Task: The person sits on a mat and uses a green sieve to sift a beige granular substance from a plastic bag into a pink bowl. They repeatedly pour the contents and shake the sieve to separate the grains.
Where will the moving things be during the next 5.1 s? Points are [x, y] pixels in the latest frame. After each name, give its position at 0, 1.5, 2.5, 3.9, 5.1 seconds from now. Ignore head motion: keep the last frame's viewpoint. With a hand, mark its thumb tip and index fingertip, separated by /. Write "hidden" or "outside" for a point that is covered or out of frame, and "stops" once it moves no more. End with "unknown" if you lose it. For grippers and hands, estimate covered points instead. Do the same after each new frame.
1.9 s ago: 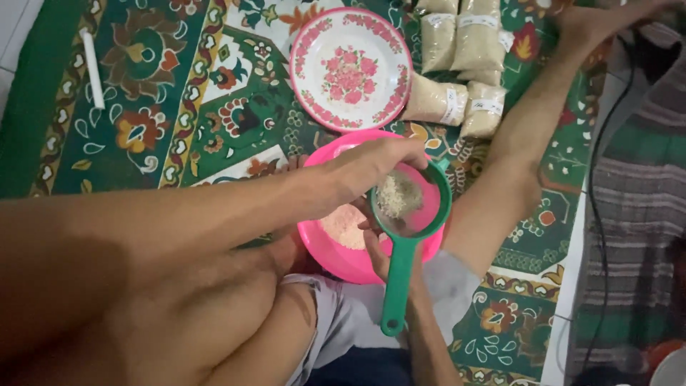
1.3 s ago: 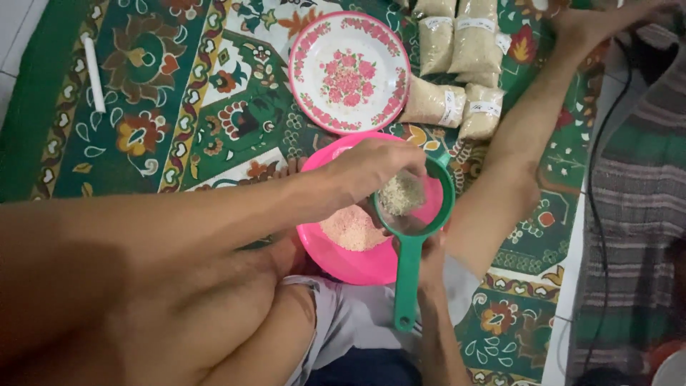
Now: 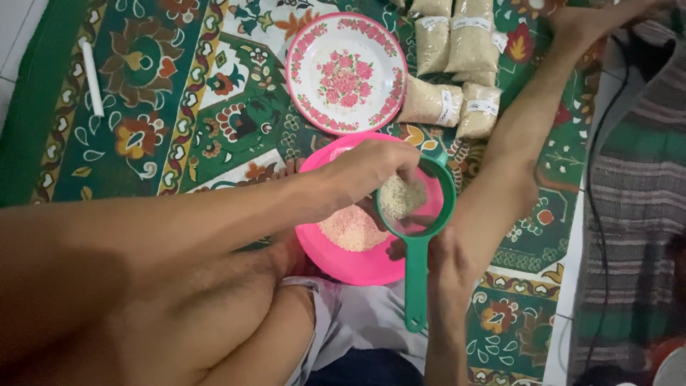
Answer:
green plastic sieve: [416, 206] [398, 236] [401, 241] [402, 284] [417, 279]
left hand: [418, 175]/[426, 165] [406, 178]/[405, 184] [415, 201]/[404, 194] [433, 238]/[430, 270] [410, 274]/[415, 257]
right hand: [444, 235]/[431, 223] [416, 253]/[413, 252] [424, 251]/[422, 268] [391, 371]/[377, 294] [435, 333]/[466, 275]

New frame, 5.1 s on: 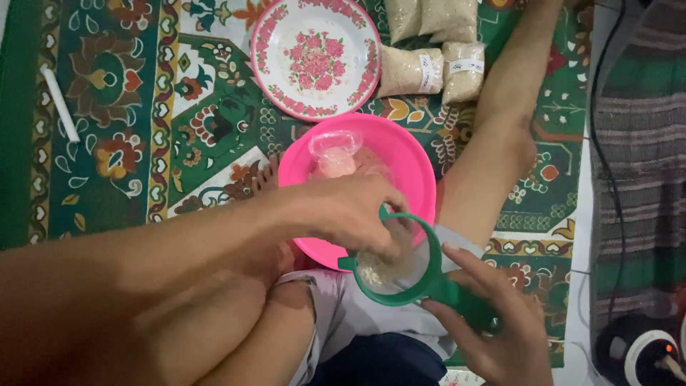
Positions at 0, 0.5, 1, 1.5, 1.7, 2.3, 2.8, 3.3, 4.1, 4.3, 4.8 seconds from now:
green plastic sieve: [403, 262] [414, 258] [402, 254] [420, 273] [428, 283] [427, 298] [475, 306] [466, 303] [430, 291] [424, 283] [461, 236]
left hand: [388, 258]/[398, 240] [401, 237]/[393, 243] [374, 230]/[389, 229] [405, 247]/[409, 256] [414, 258]/[414, 269] [401, 288]/[418, 247] [418, 294]/[420, 297] [419, 293]/[427, 293] [408, 272]/[420, 274] [419, 280]/[418, 277] [324, 150]/[326, 150]
right hand: [426, 315]/[451, 252] [435, 311]/[460, 251] [425, 305]/[449, 251] [451, 322]/[476, 241] [462, 330]/[485, 244] [460, 343]/[485, 258] [464, 338]/[482, 253] [456, 336]/[486, 246] [443, 323]/[473, 241] [440, 312]/[466, 230] [475, 280]/[498, 230]

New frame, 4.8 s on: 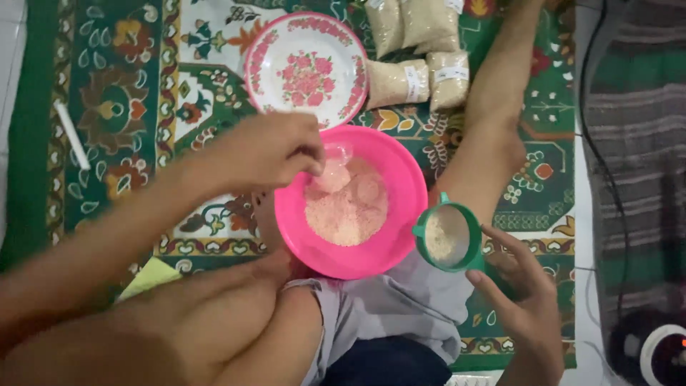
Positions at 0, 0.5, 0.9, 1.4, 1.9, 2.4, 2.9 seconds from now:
green plastic sieve: [451, 239] [458, 228] [453, 227] [456, 227] [416, 195] [430, 196] [419, 199]
left hand: [309, 167]/[311, 167] [359, 175]/[368, 174] [361, 161]/[372, 157] [325, 90]/[325, 89] [312, 98]/[317, 89] [377, 207]/[389, 174] [393, 219]/[401, 147]
right hand: [468, 282]/[487, 230] [472, 266]/[491, 222] [468, 266]/[486, 221] [470, 267]/[490, 221] [421, 225]/[433, 214] [430, 223]/[452, 213] [425, 221]/[432, 225]

